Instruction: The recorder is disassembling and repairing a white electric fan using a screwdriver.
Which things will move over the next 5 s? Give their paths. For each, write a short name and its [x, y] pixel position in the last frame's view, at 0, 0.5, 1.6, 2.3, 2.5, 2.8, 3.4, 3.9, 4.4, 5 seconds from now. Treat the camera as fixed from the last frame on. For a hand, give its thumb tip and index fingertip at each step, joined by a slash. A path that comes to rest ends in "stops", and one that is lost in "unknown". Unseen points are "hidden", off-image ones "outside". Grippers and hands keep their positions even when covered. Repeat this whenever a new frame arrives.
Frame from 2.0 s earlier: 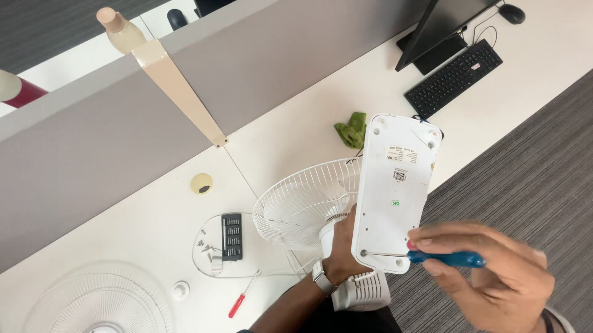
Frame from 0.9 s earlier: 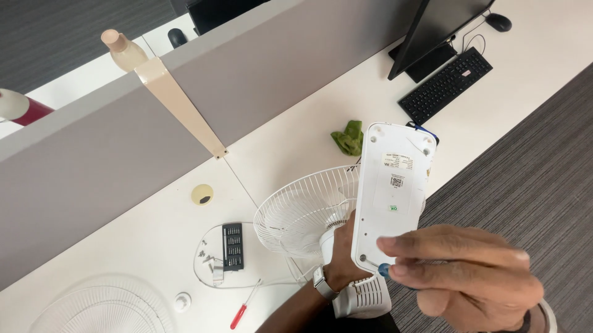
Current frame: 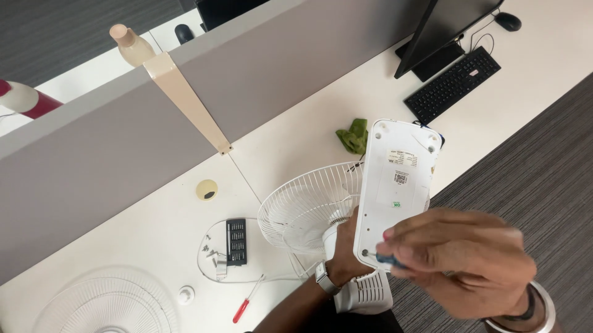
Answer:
white electric fan: [376, 209] [378, 211] [377, 211] [385, 212] [389, 216] [389, 216] [379, 212] stops
blue-handled screwdriver: [387, 259] [406, 280] [382, 263] [376, 264] [406, 257] [457, 268] [410, 271] [391, 270] [404, 258] [409, 281]
right hand: [399, 261]/[403, 250] [408, 301]/[404, 295] [453, 319]/[469, 323] outside [393, 248]/[400, 240] [440, 251]/[456, 250] [416, 248]/[421, 246] [437, 291]/[425, 304] [413, 265]/[438, 256] [441, 284]/[420, 280]

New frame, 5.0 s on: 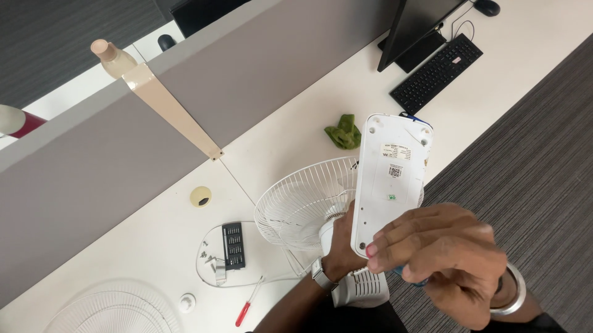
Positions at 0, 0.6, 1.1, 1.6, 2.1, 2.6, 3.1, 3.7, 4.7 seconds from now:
white electric fan: [372, 203] [367, 198] [364, 197] [374, 200] [371, 200] [365, 198] [368, 195] [379, 192] [380, 195]
blue-handled screwdriver: [399, 271] [399, 263] [399, 256] [398, 224] [387, 261] [384, 250] [394, 244] [396, 251] hidden
left hand: [395, 248]/[375, 201] [389, 236]/[374, 201] [390, 245]/[371, 202] [395, 244]/[392, 208] [396, 244]/[375, 198] [392, 240]/[375, 200] [396, 239]/[379, 195] [405, 233]/[384, 190] [402, 238]/[386, 194]
right hand: [430, 272]/[409, 270] [408, 277]/[406, 285] [386, 257]/[386, 249] [379, 215]/[413, 202] [411, 258]/[401, 267] [393, 257]/[404, 248] [431, 265]/[419, 236] [446, 287]/[454, 273] [428, 261]/[420, 237]

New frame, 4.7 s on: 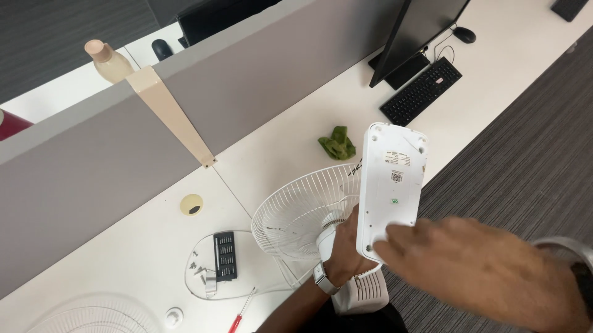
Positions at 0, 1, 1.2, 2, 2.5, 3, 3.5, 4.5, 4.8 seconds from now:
blue-handled screwdriver: hidden [372, 257] [381, 261] [377, 256] [380, 248] [379, 252] stops
right hand: [424, 268]/[415, 245] [412, 278]/[406, 266] [424, 294]/[412, 264] [422, 291]/[419, 255] [415, 251]/[406, 242] [399, 261]/[402, 252] [416, 293]/[413, 261] [421, 287]/[406, 255] [421, 280]/[425, 254]

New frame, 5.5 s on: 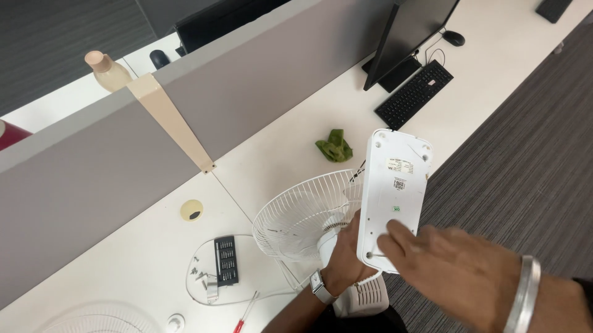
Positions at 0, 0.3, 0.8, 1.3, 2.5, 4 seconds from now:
white electric fan: [376, 213] [377, 213] [377, 214] [367, 220] [313, 219] [354, 217]
blue-handled screwdriver: [383, 255] [391, 258] [388, 258] [379, 218] [197, 245] [416, 286]
left hand: [396, 256]/[380, 209] [398, 253]/[381, 211] [395, 256]/[382, 214] [389, 255]/[370, 205] [187, 312]/[178, 288] [386, 259]/[364, 221]
right hand: [442, 268]/[416, 242] [441, 302]/[424, 256] [426, 277]/[434, 258] [389, 236]/[393, 223] [202, 253]/[206, 250] [384, 265]/[383, 263]

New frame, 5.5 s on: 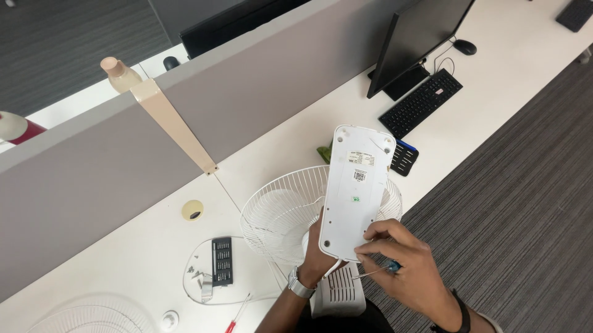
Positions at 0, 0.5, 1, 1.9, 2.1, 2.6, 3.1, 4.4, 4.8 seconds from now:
white electric fan: [338, 206] [338, 202] [335, 204] [338, 203] [340, 204] [340, 203] [349, 202] [340, 198] [333, 192]
blue-handled screwdriver: [389, 267] [394, 239] [412, 238] [412, 246] [398, 254] hidden hidden [384, 234] [386, 246]
small metal screw: hidden [358, 247] [358, 247] [362, 248] [362, 250] [364, 251] [372, 252] [365, 248] [359, 244]
left hand: [367, 249]/[349, 211] [364, 243]/[347, 204] [359, 240]/[344, 204] [367, 244]/[345, 198] [367, 242]/[347, 201] [370, 243]/[350, 201] [375, 247]/[357, 204] [369, 234]/[352, 198] [360, 234]/[354, 215]
right hand: [359, 261]/[360, 250] [381, 247]/[377, 220] [442, 261]/[427, 234] [451, 261]/[429, 245] [439, 277]/[438, 262] [410, 261]/[396, 251] [401, 251]/[384, 225] [391, 226]/[389, 213] [404, 251]/[410, 241]

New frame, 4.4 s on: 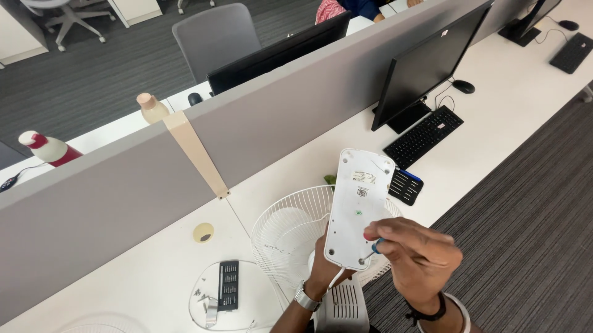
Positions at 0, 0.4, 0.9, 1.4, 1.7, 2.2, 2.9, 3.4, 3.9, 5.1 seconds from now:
white electric fan: [342, 219] [335, 215] [331, 212] [338, 216] [341, 219] [339, 218] [344, 223] [337, 216] stops
blue-handled screwdriver: [377, 247] [378, 257] [368, 255] [372, 245] [368, 249] [388, 247] [370, 252] [381, 252] [371, 253] [365, 257]
small metal screw: [361, 262] [355, 257] [352, 252] [357, 258] [361, 264] [359, 262] hidden hidden hidden hidden
left hand: [369, 254]/[353, 220] [361, 256]/[356, 237] [357, 250]/[351, 234] [363, 255]/[351, 234] [364, 256]/[351, 227] [364, 257]/[351, 229] [374, 264]/[357, 231] [366, 253]/[350, 224] [358, 250]/[347, 234] [362, 255]/[350, 239]
right hand: [384, 240]/[381, 228] [394, 262]/[399, 252] [380, 259]/[386, 253] [377, 221]/[390, 222] [369, 242]/[372, 231] [401, 237]/[399, 236] [372, 250]/[360, 255] [369, 237]/[370, 236] [383, 253]/[367, 266] [378, 255]/[359, 262]

